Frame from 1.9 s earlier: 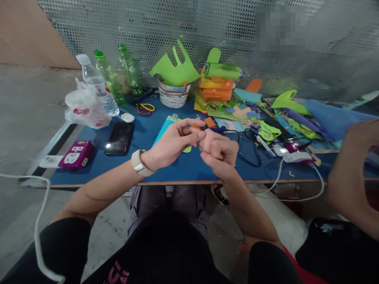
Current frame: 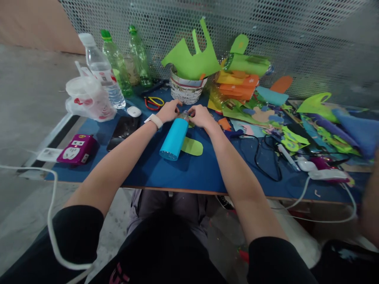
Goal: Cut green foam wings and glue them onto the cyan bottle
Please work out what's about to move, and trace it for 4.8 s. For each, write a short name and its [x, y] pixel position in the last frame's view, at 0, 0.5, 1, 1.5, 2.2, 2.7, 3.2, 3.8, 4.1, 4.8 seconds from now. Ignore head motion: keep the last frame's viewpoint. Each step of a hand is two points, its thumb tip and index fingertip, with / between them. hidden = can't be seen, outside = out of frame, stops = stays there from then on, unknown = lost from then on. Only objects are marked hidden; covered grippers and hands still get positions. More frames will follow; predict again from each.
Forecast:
cyan-wrapped plastic bottle: [176, 136] [172, 128] [168, 121] [167, 134] stops
green foam wing: [190, 121] [196, 103] [197, 100] [197, 104] [184, 123] [179, 132] [182, 132] [182, 132] [182, 130] [181, 133]
right hand: [189, 119]/[187, 116] [201, 102]/[200, 102] [201, 101]/[202, 103] [201, 100]/[202, 106] [182, 117]/[185, 118] [182, 121]/[182, 120] [184, 117]/[183, 121] [185, 117]/[184, 120] [187, 115]/[185, 118] [184, 117]/[184, 120]

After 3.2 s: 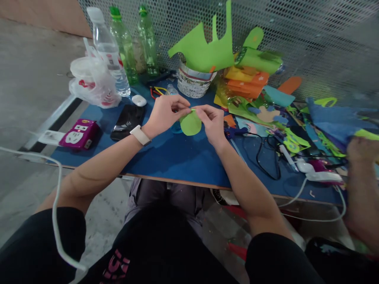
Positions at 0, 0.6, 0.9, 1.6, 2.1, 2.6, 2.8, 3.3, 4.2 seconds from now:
cyan-wrapped plastic bottle: [176, 126] [176, 126] [176, 126] [176, 126] [176, 126] [176, 126] [176, 126] [177, 115] [177, 110]
green foam wing: [191, 123] [192, 123] [192, 121] [190, 124] [188, 124] [191, 123] [191, 122] [196, 135] [202, 130]
left hand: [194, 110]/[189, 109] [195, 110]/[188, 107] [195, 104]/[188, 108] [193, 111]/[189, 108] [191, 110]/[188, 109] [191, 109]/[187, 107] [190, 108]/[187, 107] [168, 116]/[186, 104] [160, 115]/[166, 95]
right hand: [194, 108]/[190, 113] [195, 108]/[192, 112] [197, 106]/[193, 111] [194, 108]/[191, 112] [193, 108]/[191, 115] [194, 106]/[192, 114] [196, 105]/[195, 113] [191, 121]/[197, 126] [196, 115]/[199, 113]

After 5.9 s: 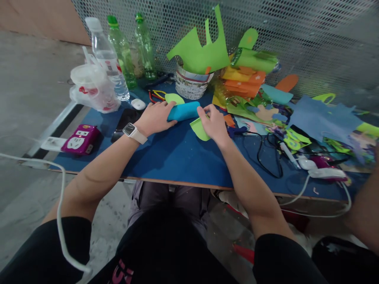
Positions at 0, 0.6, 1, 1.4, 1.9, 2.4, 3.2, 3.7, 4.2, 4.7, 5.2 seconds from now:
cyan-wrapped plastic bottle: [181, 112] [195, 100] [202, 103] [193, 101] [187, 99] [183, 96] stops
green foam wing: [200, 129] [195, 138] stops
blue and orange glue gun: [233, 129] [233, 129] [233, 129] [233, 129] [229, 127] [242, 114] [240, 115] [239, 114] [240, 120] [238, 115] [241, 109]
left hand: [175, 121]/[175, 105] [185, 119]/[179, 100] [192, 101]/[188, 111] [193, 111]/[191, 110] [191, 107]/[190, 105] [187, 99]/[186, 106] [181, 93]/[187, 107] [179, 92]/[187, 107] [175, 89]/[184, 101] stops
right hand: [195, 107]/[201, 115] [195, 105]/[195, 107] [209, 99]/[196, 101] [209, 113]/[211, 111] [235, 134]/[230, 127] [227, 118]/[237, 121] [228, 115]/[238, 125] [228, 113]/[240, 123] [229, 120]/[240, 129] [228, 113]/[230, 123] [233, 107]/[236, 118]

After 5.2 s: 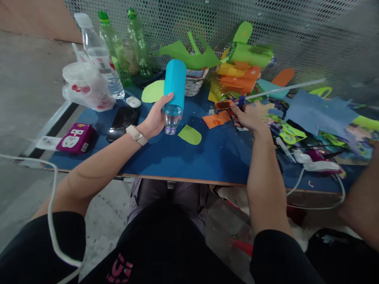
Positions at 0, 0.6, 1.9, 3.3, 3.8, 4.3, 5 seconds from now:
cyan-wrapped plastic bottle: [175, 91] [180, 93] [187, 88] [187, 94] [188, 95] stops
blue and orange glue gun: [233, 103] [240, 90] [224, 97] [232, 93] [232, 97] [238, 89] [243, 90]
left hand: [169, 85]/[178, 98] [177, 93]/[181, 103] [173, 89]/[183, 96] [178, 92]/[189, 99] [175, 91]/[189, 98] [176, 92]/[189, 99] [174, 92]/[188, 102]
right hand: [228, 102]/[232, 114] [243, 90]/[226, 98] [222, 103]/[214, 110] [224, 99]/[216, 110] [223, 104]/[216, 110] [226, 98]/[219, 111] [225, 99]/[220, 110]

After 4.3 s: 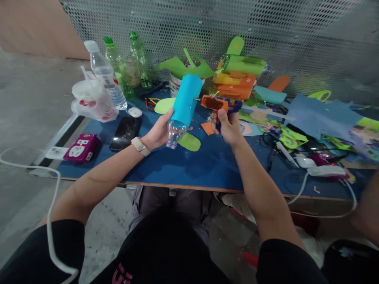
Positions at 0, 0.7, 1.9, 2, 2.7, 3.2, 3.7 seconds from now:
cyan-wrapped plastic bottle: [185, 106] [185, 107] [186, 102] [181, 101] stops
green foam wing: [189, 142] [189, 142] [189, 142] [189, 142] [189, 142] [189, 143] [196, 127]
blue and orange glue gun: [220, 105] [221, 106] [218, 109] [226, 104] [235, 129] stops
right hand: [219, 108]/[215, 119] [219, 108]/[216, 118] [212, 114]/[219, 114] [216, 117]/[222, 112] [202, 131]/[201, 125] [187, 131]/[185, 132] [200, 119]/[204, 115]

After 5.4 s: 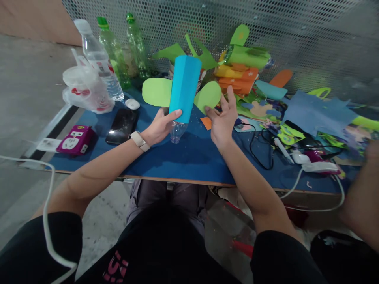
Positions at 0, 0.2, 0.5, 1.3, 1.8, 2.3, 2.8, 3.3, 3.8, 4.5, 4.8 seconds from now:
cyan-wrapped plastic bottle: [184, 94] [184, 93] [182, 91] [188, 96] [191, 98] [189, 100] [188, 110] stops
green foam wing: [208, 96] [211, 99] [215, 102] [217, 105] [219, 105] [219, 97] [212, 93] [215, 99] [215, 102] [207, 85] [214, 100]
left hand: [182, 107]/[185, 110] [183, 108]/[185, 109] [184, 108]/[187, 99] [189, 114]/[193, 106] [191, 117]/[191, 98] [185, 104]/[192, 110] [177, 102]/[196, 112] [177, 100]/[197, 112] [178, 101]/[196, 114] [177, 99]/[192, 117] [177, 99]/[194, 113]

